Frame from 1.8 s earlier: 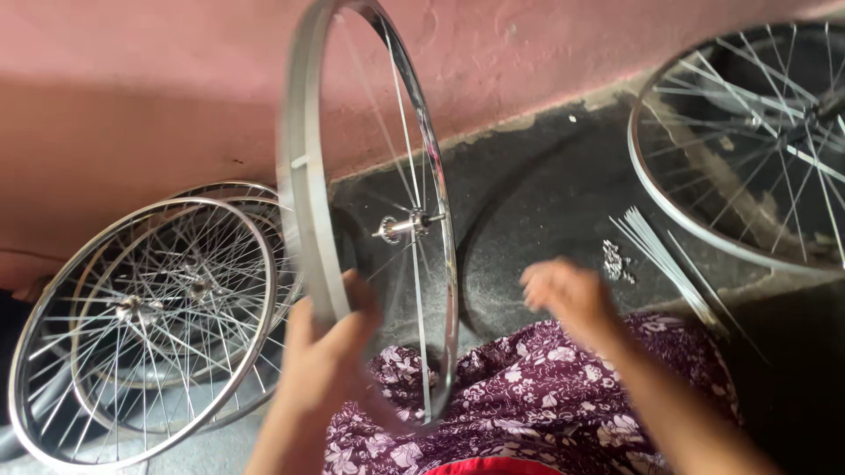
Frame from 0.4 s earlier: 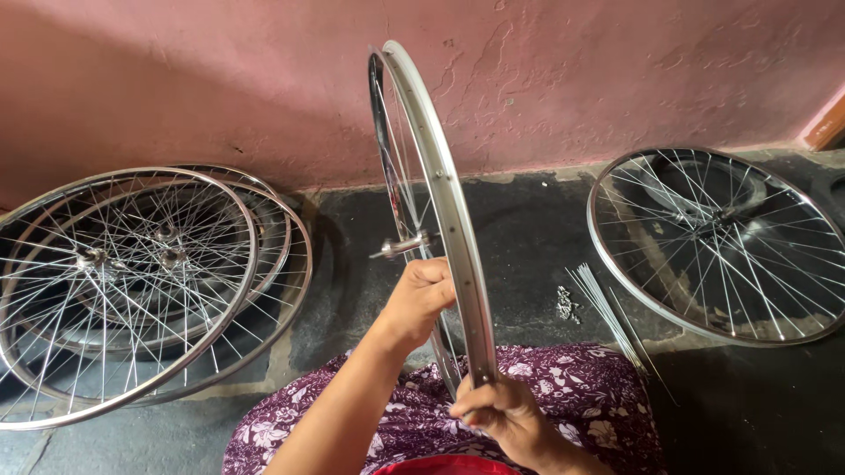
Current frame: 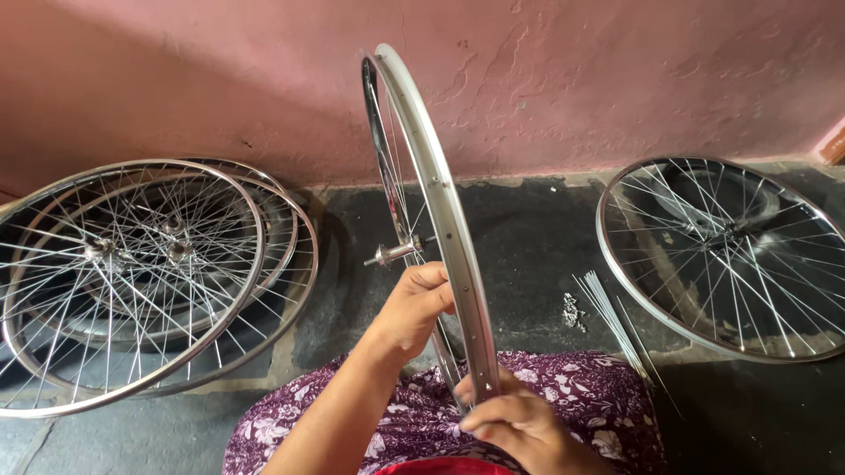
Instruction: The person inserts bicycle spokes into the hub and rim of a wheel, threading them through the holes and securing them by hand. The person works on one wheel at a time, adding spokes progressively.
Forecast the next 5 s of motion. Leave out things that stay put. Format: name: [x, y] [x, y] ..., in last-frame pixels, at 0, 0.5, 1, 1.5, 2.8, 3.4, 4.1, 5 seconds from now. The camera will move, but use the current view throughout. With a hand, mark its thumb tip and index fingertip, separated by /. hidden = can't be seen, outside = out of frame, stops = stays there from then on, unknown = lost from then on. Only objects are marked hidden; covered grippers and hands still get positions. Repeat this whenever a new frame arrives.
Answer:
right hand: [485, 428]/[473, 425] [526, 312]/[524, 297] [475, 291]/[476, 277] [471, 293]/[471, 281] [465, 301]/[463, 283] [483, 322]/[472, 294] [457, 433]/[463, 375] [455, 432]/[460, 378]

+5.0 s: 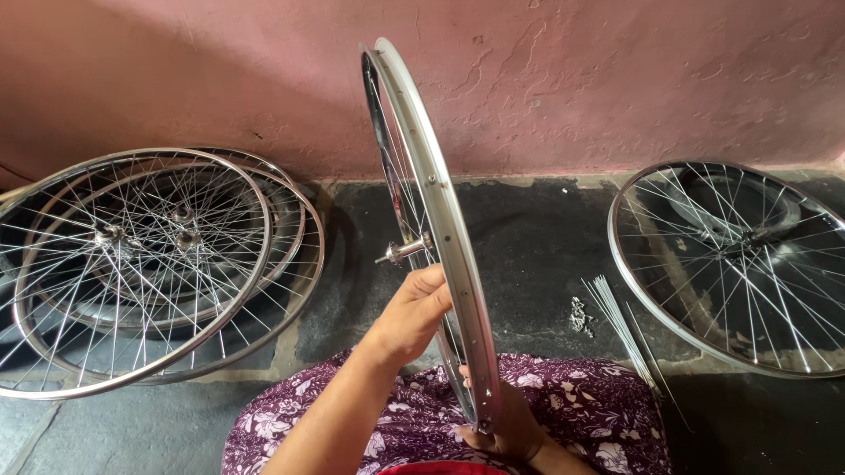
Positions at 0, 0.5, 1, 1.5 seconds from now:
left hand: [461, 286]/[476, 294] [461, 289]/[475, 297] [456, 293]/[466, 290] [419, 241]/[419, 206]

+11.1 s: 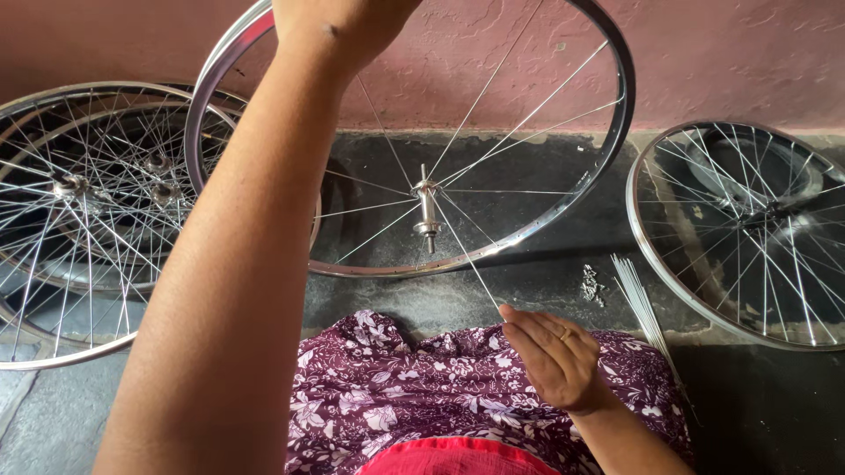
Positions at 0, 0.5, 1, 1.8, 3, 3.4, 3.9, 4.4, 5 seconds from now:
partly laced silver bicycle wheel: hidden hidden hidden [434, 175] [391, 182] [400, 183] [408, 183] [419, 182] [427, 185]
thin metal spoke: [471, 261] [467, 260] [435, 229] hidden hidden hidden hidden hidden hidden
thin metal spoke: hidden hidden hidden hidden hidden [642, 327] [473, 250] [442, 299] [444, 300]
right hand: [510, 329]/[507, 324] [508, 328]/[502, 322] [434, 289]/[430, 285] [629, 340]/[629, 329] [640, 389]/[651, 396] [677, 363]/[683, 366] [522, 338]/[511, 328] [459, 374]/[448, 358] [456, 362]/[446, 347]

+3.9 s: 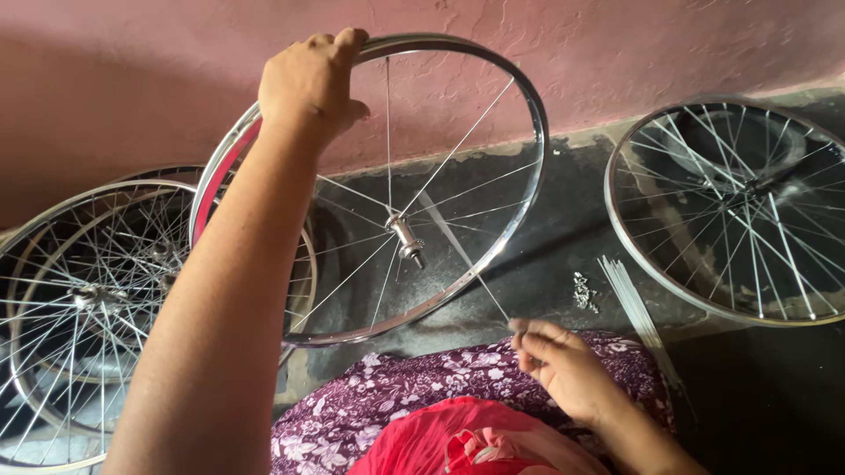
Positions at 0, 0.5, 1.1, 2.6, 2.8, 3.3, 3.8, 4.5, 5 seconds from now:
partly laced silver bicycle wheel: [391, 214] [401, 212] [408, 215] [411, 213] [411, 214] [412, 217] stops
thin metal spoke: [469, 261] [446, 315] [448, 315] [446, 307] [446, 305] [427, 247] [420, 225] [412, 196] hidden
left hand: [365, 112]/[356, 39] [360, 103]/[368, 47] [382, 103]/[394, 47] [391, 101]/[405, 48] [392, 100]/[406, 47] [392, 106]/[407, 52] [381, 112]/[395, 53] [390, 116]/[405, 61] [401, 108]/[415, 54]
right hand: [530, 340]/[518, 332] [473, 387]/[461, 371] [468, 374]/[458, 360] [465, 370]/[457, 355] [465, 367]/[456, 352] [454, 235]/[457, 216] [454, 210]/[454, 208] [430, 200]/[436, 198] [597, 270]/[603, 254]

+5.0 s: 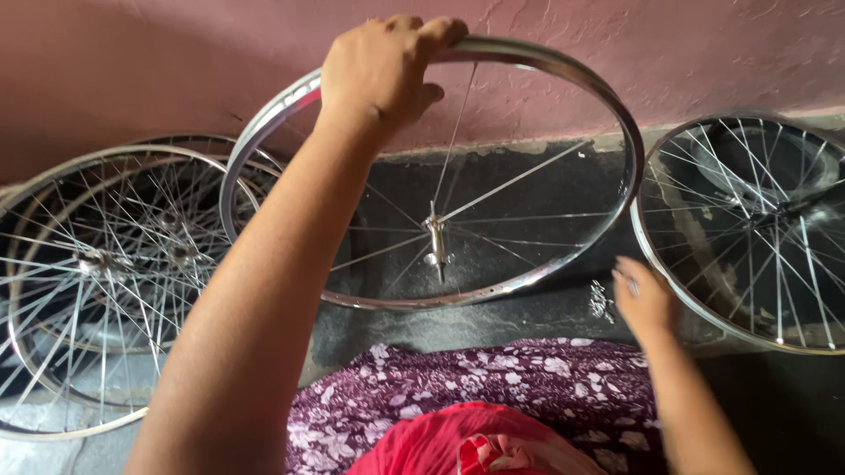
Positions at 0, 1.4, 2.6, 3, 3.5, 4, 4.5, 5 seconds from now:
partly laced silver bicycle wheel: [433, 211] [419, 202] [425, 203] [436, 201] [445, 191] [413, 184] [405, 199] [396, 186]
thin metal spoke: hidden [459, 283] [449, 239] hidden hidden hidden hidden hidden
left hand: [434, 88]/[456, 32] [407, 73]/[424, 17] [421, 76]/[441, 21] [472, 80]/outside [305, 144]/[278, 104] [276, 121]/[263, 81] [387, 75]/[372, 14] [359, 73]/[341, 18]
right hand: [609, 275]/[616, 260] [498, 342]/[489, 321] [495, 257]/[506, 224] [644, 330]/[657, 315] [660, 379]/[663, 373] [676, 358]/[686, 366] [738, 330]/[743, 331] [489, 363]/[497, 356]

